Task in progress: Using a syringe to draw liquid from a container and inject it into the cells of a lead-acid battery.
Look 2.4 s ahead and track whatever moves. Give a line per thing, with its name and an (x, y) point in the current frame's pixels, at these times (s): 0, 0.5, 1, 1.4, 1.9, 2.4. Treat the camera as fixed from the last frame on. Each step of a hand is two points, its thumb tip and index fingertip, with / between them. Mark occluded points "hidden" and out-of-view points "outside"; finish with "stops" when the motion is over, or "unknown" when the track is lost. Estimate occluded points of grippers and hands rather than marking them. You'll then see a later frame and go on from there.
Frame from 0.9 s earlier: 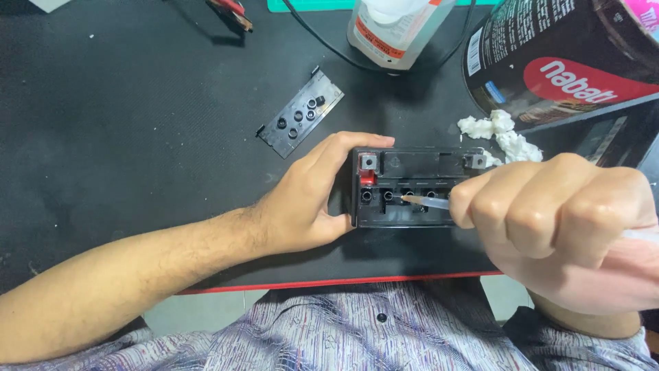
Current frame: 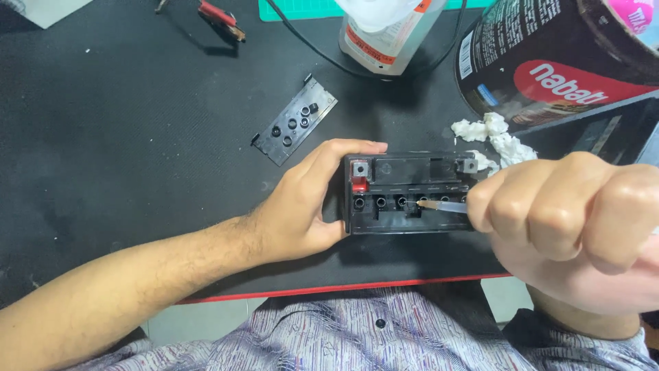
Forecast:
clear plastic syringe: (451, 207) (446, 206) (474, 205) (471, 203) (486, 204) (499, 201)
right hand: (641, 239)/(608, 254) outside/(595, 259) (654, 232)/(637, 255) outside/(629, 265) outside/(656, 244) (636, 215)/outside

